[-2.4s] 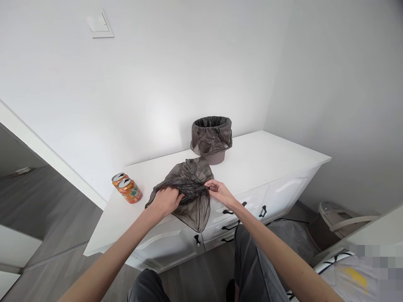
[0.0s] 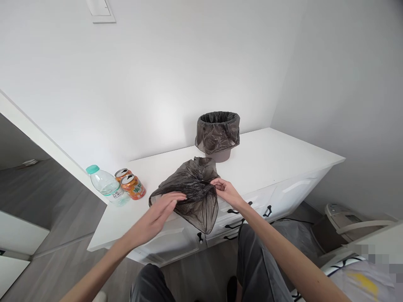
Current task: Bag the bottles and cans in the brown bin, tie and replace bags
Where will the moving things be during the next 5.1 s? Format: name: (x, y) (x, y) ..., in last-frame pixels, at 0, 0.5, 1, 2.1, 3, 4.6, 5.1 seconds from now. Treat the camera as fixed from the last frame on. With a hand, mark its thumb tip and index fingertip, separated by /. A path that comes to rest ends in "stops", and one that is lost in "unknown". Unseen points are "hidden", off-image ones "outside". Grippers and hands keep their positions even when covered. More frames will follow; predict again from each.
loose dark translucent trash bag: (191, 191) (188, 187) (192, 190) (188, 193) (199, 195) (196, 200) (197, 200)
clear bottle with teal cap: hidden hidden hidden hidden (191, 189) (80, 202) (104, 198)
left hand: (171, 202)/(178, 201) (169, 185)/(170, 189) unknown
right hand: (210, 189)/(211, 185) (210, 190)/(211, 186) (210, 189)/(211, 185) (212, 187)/(211, 184) (216, 187)/(216, 185) stops

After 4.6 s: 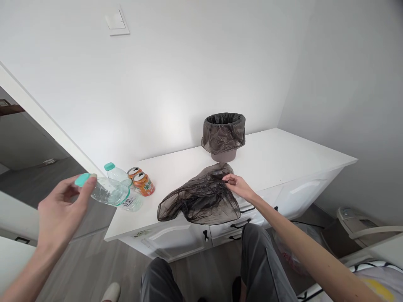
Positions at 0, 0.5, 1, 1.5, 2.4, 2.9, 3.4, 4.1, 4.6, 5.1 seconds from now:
loose dark translucent trash bag: (203, 197) (203, 197) (201, 198) (206, 199) (207, 183) (206, 197) (195, 176) (203, 195) (203, 189) (197, 182)
clear bottle with teal cap: (107, 190) (123, 190) (128, 184) stops
left hand: (90, 181)/(88, 179) (119, 177)/(113, 187) unknown
right hand: (224, 185)/(223, 182) (224, 185)/(223, 182) (225, 203)/(222, 199) (237, 170)/(237, 165) (237, 183)/(241, 173) (241, 173)/(235, 180) (237, 175)/(237, 170) (230, 187)/(227, 176) (236, 193)/(230, 176) (238, 179)/(239, 184)

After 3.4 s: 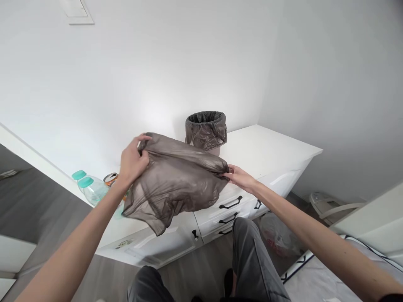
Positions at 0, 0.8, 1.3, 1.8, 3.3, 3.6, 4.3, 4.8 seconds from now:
loose dark translucent trash bag: (176, 180) (188, 197) (187, 192) (182, 185) (181, 195) stops
left hand: (146, 151)/(151, 138) (182, 191)/(182, 181) (164, 231)/(181, 207) (149, 160)/(149, 147) unknown
right hand: (220, 175)/(220, 170) (214, 187)/(212, 176) (219, 193)/(213, 176) (221, 178)/(223, 183) (177, 174)/(177, 178) unknown

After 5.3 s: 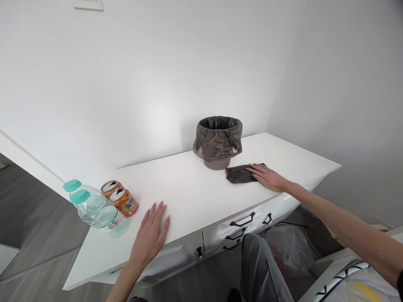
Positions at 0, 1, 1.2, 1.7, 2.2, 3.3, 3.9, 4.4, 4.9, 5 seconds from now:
loose dark translucent trash bag: (244, 174) (254, 177) stops
small brown bin: (217, 152) (217, 152) (217, 152) (217, 152) (217, 152) (216, 153) (201, 171) (197, 183) (197, 178) (197, 178)
dark translucent bin liner bag: (218, 139) (218, 139) (218, 139) (218, 139) (218, 139) (215, 143) (199, 160) (195, 170) stops
left hand: (168, 221)/(167, 206) (172, 208)/(169, 195) (171, 209)/(169, 196) stops
right hand: (253, 176)/(245, 169) (204, 199)/(203, 186) (204, 198)/(203, 186) unknown

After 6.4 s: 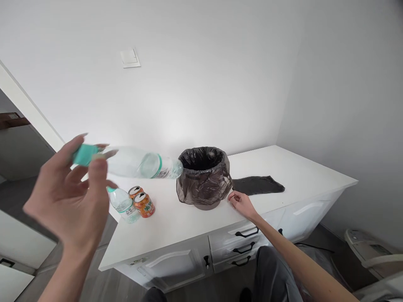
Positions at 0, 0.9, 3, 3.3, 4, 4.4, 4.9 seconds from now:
clear bottle with teal cap: (123, 204) (123, 204) (189, 142) (209, 157) hidden hidden hidden
orange soda can: (145, 205) (145, 205) (145, 205) (145, 205) (145, 205) (147, 206) (150, 157)

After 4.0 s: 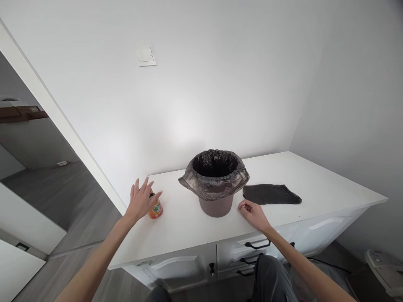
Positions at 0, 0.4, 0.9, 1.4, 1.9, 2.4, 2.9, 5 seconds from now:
dark translucent bin liner bag: (215, 176) (215, 176) (215, 176) (215, 176) (215, 176) (215, 176) (215, 176) (205, 126)
orange soda can: (156, 208) (156, 208) (168, 159) (221, 170) (221, 170) (221, 170) (221, 170) hidden
orange soda can: (146, 192) (146, 192) (146, 192) (146, 192) (149, 197) (207, 151) (214, 164) hidden
left hand: (161, 191)/(156, 181) (166, 208)/(169, 192) (162, 161)/(157, 152) (186, 163)/(186, 152) (151, 193)/(148, 184) (203, 155)/(205, 142) (214, 169)/(215, 155) (148, 88)/(148, 84)
right hand: (242, 209)/(240, 211) (242, 210)/(240, 211) (243, 209)/(240, 210) (242, 208)/(239, 210) (242, 209)/(239, 211) (242, 209)/(239, 210) (242, 208)/(240, 209) (253, 70)/(256, 65)

